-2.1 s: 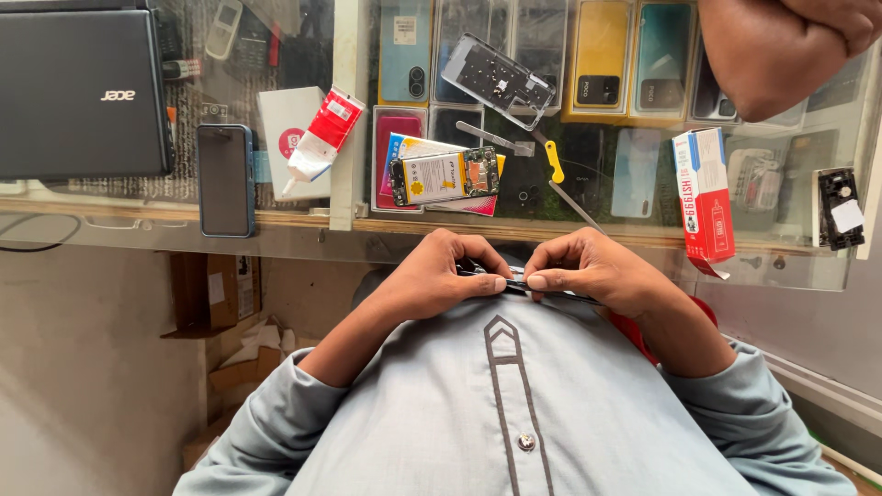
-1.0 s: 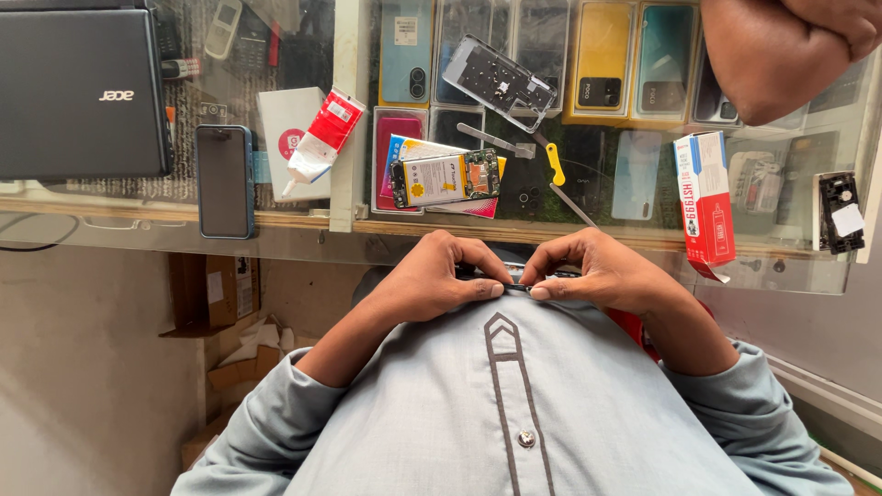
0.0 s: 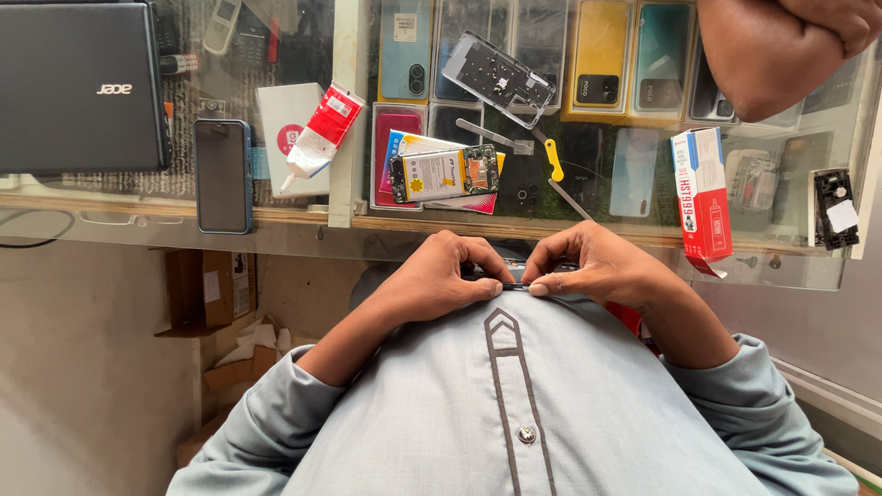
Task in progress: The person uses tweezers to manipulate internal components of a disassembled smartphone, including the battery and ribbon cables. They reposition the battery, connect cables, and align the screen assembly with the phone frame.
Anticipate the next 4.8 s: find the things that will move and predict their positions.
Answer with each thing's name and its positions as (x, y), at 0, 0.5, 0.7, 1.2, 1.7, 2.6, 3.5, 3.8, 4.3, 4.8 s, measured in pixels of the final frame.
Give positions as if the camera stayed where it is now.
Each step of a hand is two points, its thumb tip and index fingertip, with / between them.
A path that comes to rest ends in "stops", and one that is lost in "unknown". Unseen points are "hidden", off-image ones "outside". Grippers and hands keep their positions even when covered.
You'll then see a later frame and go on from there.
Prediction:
black plastic phone midframe: (518, 285) (517, 285) (517, 285) (514, 284) (511, 280) (521, 271) (511, 278) (509, 284) (512, 277) (513, 268)
left hand: (496, 290)/(508, 285) (498, 289)/(510, 287) (498, 289)/(514, 285) (498, 286)/(510, 283) (498, 281)/(506, 280) (503, 276)/(519, 269) (491, 286)/(494, 277) (496, 291)/(497, 293) (497, 281)/(499, 278) (500, 266)/(502, 264)
right hand: (536, 293)/(528, 284) (534, 293)/(526, 289) (533, 291)/(525, 289) (529, 294)/(521, 280) (519, 294)/(521, 279) (535, 278)/(540, 264) (521, 283)/(530, 277) (525, 288)/(524, 275) (525, 281)/(528, 272) (525, 272)/(529, 263)

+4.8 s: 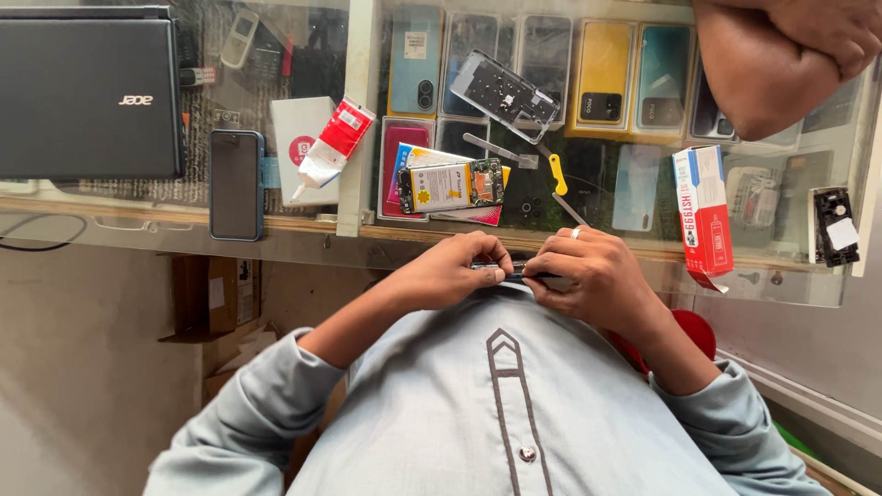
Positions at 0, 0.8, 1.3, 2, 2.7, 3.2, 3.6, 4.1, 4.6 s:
black plastic phone midframe: (515, 276) (575, 245) (589, 247) (568, 245) (531, 169) (540, 170) stops
open smartphone body with yellow-white battery: (451, 186) (460, 188) (439, 163) (495, 155) (519, 179) (524, 178) (531, 186) (543, 193) (544, 194)
left hand: (504, 274)/(505, 272) (449, 217)/(445, 165) (457, 194)/(429, 162) (388, 160)/(490, 103) (423, 194)/(525, 136) (434, 179)/(509, 135) (466, 177)/(516, 145) (484, 178)/(524, 154) (515, 189)/(524, 161)
right hand: (527, 280)/(532, 271) (588, 252)/(591, 246) (609, 252)/(609, 249) (595, 248)/(598, 236) (581, 164)/(583, 158) (600, 167)/(596, 161) (603, 159)/(600, 151) (594, 156)/(591, 150) (588, 157)/(590, 151)

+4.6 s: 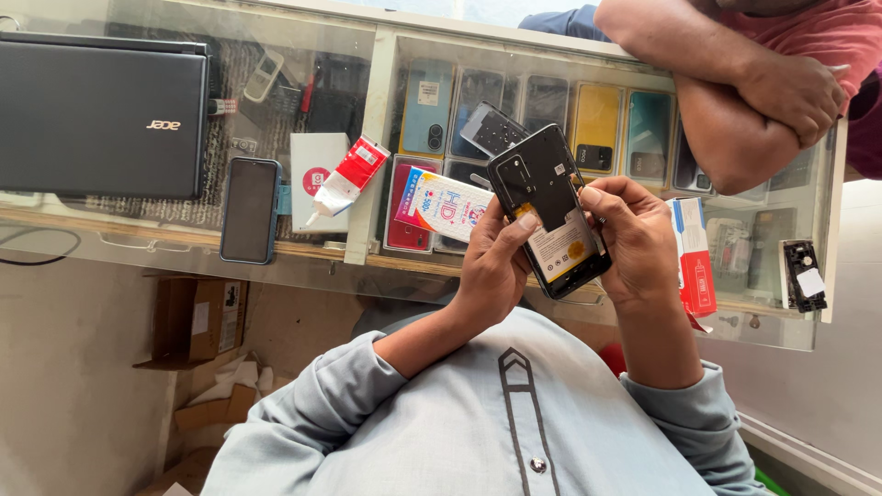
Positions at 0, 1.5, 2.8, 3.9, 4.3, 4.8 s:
black plastic phone midframe: (547, 205) (512, 225) (535, 293) (511, 295) (509, 298) (497, 295)
open smartphone body with yellow-white battery: (553, 223) (519, 240) (538, 300) (523, 300) (519, 303) (507, 301)
left hand: (525, 218)/(534, 193) (493, 211)/(509, 200) (500, 291)/(508, 277) (487, 262)/(500, 265) (482, 257)/(499, 255) (479, 258)/(484, 270)
right hand: (590, 193)/(592, 188) (552, 219)/(550, 206) (571, 307)/(578, 285) (551, 287)/(547, 278) (544, 279)/(540, 272) (556, 266)/(546, 256)

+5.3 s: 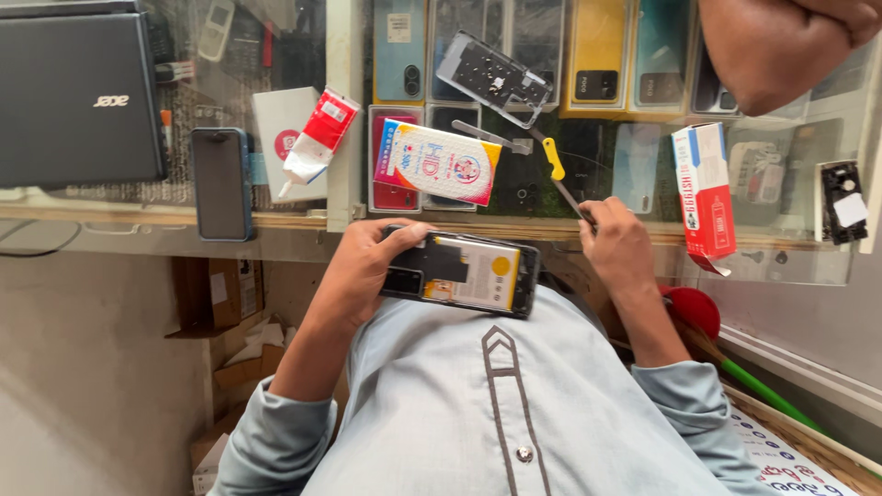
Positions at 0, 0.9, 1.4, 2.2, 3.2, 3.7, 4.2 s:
black plastic phone midframe: (446, 267) (468, 282) (466, 282) (484, 278) (493, 287) (494, 295) (496, 299)
open smartphone body with yellow-white battery: (459, 273) (481, 291) (477, 290) (486, 289) (494, 295) (494, 300) (496, 302)
metal tweezers: (577, 205) (542, 296) (527, 307) (530, 323) (569, 320) (584, 314) (603, 266)
left hand: (420, 227)/(434, 232) (454, 245)/(465, 250) (455, 255)/(466, 255) (468, 283)/(474, 263) (470, 292)/(477, 279) (473, 303)/(478, 288) (477, 308)/(477, 295)
right hand: (580, 223)/(582, 208) (509, 275)/(514, 264) (500, 282)/(502, 275) (513, 315)/(506, 308) (542, 316)/(549, 306) (557, 306)/(563, 298) (570, 290)/(569, 266)

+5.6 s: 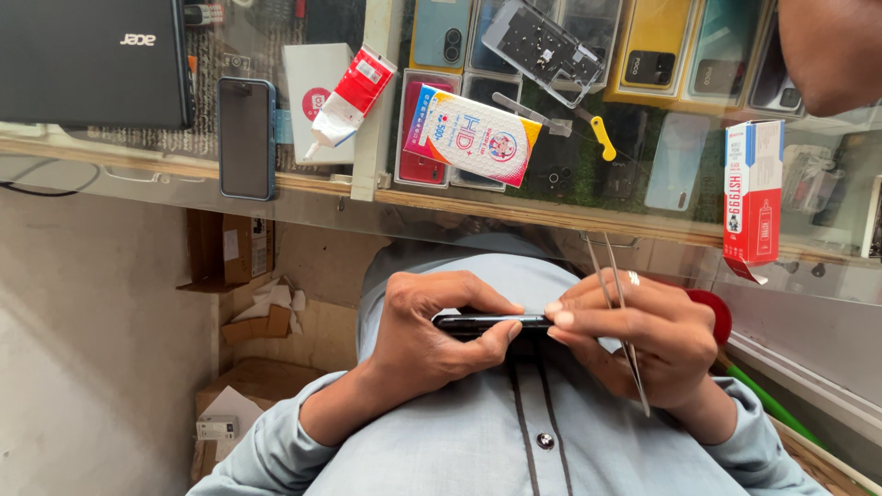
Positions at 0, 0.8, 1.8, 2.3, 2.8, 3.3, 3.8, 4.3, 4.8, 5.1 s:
black plastic phone midframe: (532, 322) (528, 330) (533, 325) (535, 331) (539, 320) (544, 314) (551, 310) (522, 295) stops
open smartphone body with yellow-white battery: (532, 325) (528, 329) (533, 323) (535, 329) (539, 322) (544, 320) (551, 331) (540, 294) stops
metal tweezers: (623, 327) (614, 324) (620, 317) (623, 316) (617, 294) (623, 304) (612, 282) (674, 270) (670, 256) (669, 253)
left hand: (511, 326)/(512, 311) (487, 346)/(504, 314) (503, 334)/(515, 307) (497, 331)/(509, 311) (507, 321)/(519, 306) (522, 320)/(532, 302) (550, 317)/(553, 298) (510, 268)/(512, 266) (506, 264)/(511, 261) (508, 278)/(508, 261)
right hand: (551, 328)/(562, 306) (558, 342)/(559, 319) (562, 334)/(565, 313) (570, 345)/(567, 322) (569, 325)/(570, 319) (570, 319)/(570, 308) (563, 315)/(567, 303) (657, 265)/(636, 254) (639, 257)/(630, 243) (627, 253)/(622, 228)

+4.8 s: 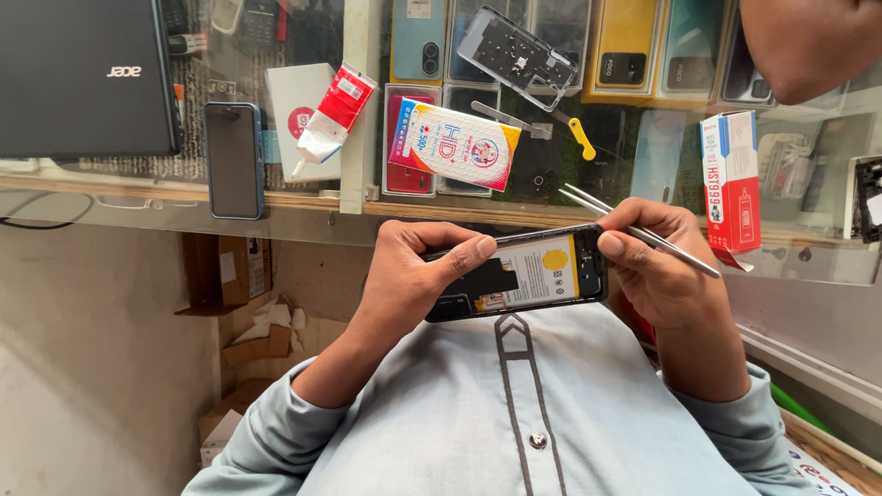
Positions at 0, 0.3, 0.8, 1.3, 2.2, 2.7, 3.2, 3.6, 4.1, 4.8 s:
black plastic phone midframe: (504, 274) (501, 277) (502, 279) (494, 291) (514, 296) (522, 311) stops
open smartphone body with yellow-white battery: (520, 273) (516, 274) (515, 278) (507, 290) (519, 307) stops
metal tweezers: (641, 231) (639, 229) (633, 230) (620, 243) (621, 264) (601, 282) (584, 274) (594, 283) (587, 283) (582, 285)
left hand: (486, 247)/(492, 247) (489, 261)/(490, 247) (486, 259)/(492, 249) (483, 269)/(485, 263) (501, 293)/(498, 286) (504, 322)/(498, 300) (503, 321)/(505, 280) (502, 317)/(494, 298) (504, 319)/(496, 301) (508, 318)/(510, 289)
right hand: (612, 235)/(603, 223) (601, 232)/(595, 209) (597, 230)/(588, 213) (582, 248)/(573, 242) (577, 285)/(571, 277) (558, 308)/(560, 303) (544, 309)/(541, 303) stops

